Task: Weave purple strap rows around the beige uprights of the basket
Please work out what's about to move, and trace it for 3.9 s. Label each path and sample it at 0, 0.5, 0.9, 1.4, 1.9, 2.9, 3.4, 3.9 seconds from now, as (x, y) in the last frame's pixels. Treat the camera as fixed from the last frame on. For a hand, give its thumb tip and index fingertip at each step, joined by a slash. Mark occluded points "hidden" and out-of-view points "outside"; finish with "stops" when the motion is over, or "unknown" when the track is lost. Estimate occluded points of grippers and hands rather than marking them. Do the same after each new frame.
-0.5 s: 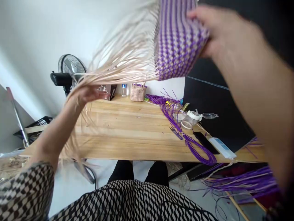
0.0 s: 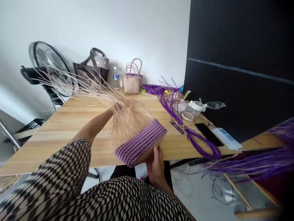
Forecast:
purple and beige unfinished woven basket: (141, 144) (139, 149) (143, 135) (143, 135) (146, 144) (148, 134) (148, 128) (148, 130)
right hand: (157, 142)/(157, 138) (162, 125)/(161, 124) (162, 128)/(163, 118) (152, 117)/(151, 121) (153, 139)/(149, 137) (157, 130)/(153, 122) (162, 120)/(160, 119) (167, 123)/(162, 121)

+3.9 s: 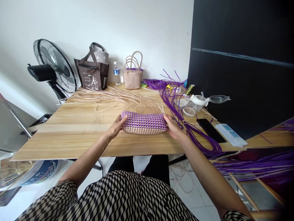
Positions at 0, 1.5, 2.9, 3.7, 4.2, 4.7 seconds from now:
purple and beige unfinished woven basket: (144, 123) (140, 118) (138, 128) (136, 130) stops
left hand: (128, 116)/(129, 114) (133, 119)/(132, 113) (142, 148)/(145, 141) (138, 156)/(142, 149) (140, 156)/(143, 152) (138, 160)/(139, 159)
right hand: (164, 116)/(159, 114) (151, 122)/(145, 115) (147, 134)/(146, 135) (145, 137)/(144, 134) stops

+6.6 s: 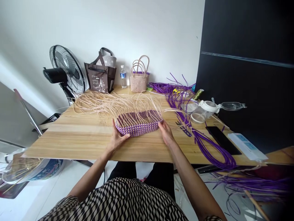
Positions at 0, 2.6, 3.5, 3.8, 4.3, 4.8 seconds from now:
purple and beige unfinished woven basket: (139, 123) (138, 132) stops
looped bundle of purple straps: (193, 131) (196, 133) (185, 132) stops
left hand: (129, 133)/(112, 119) (120, 142)/(118, 138) (189, 152)/(191, 151) (191, 154)/(193, 151) (190, 149)/(191, 149) (188, 152)/(192, 147)
right hand: (158, 123)/(158, 118) (209, 157)/(209, 155) (197, 159)/(196, 158) (200, 156)/(198, 156) (195, 158)/(195, 154) (197, 156)/(195, 158)

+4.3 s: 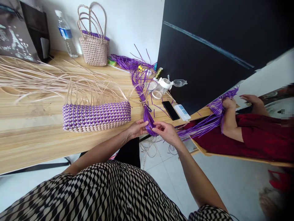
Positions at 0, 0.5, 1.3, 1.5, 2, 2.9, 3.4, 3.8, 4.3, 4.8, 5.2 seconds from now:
right hand: (153, 128)/(153, 126) (154, 127)/(153, 129) (152, 128)/(155, 131) (153, 128)/(156, 132) (154, 127)/(156, 131) (155, 125)/(156, 127) (155, 126)/(152, 127) (155, 124)/(153, 126) (152, 128)/(156, 130) (152, 127)/(153, 127) (152, 127)/(153, 128)

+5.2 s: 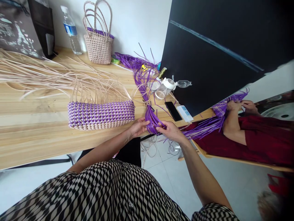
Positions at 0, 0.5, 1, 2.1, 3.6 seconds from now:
right hand: (156, 128)/(156, 128) (154, 129)/(156, 131) (154, 129)/(154, 128) (151, 130)/(151, 129) (152, 130)/(150, 129)

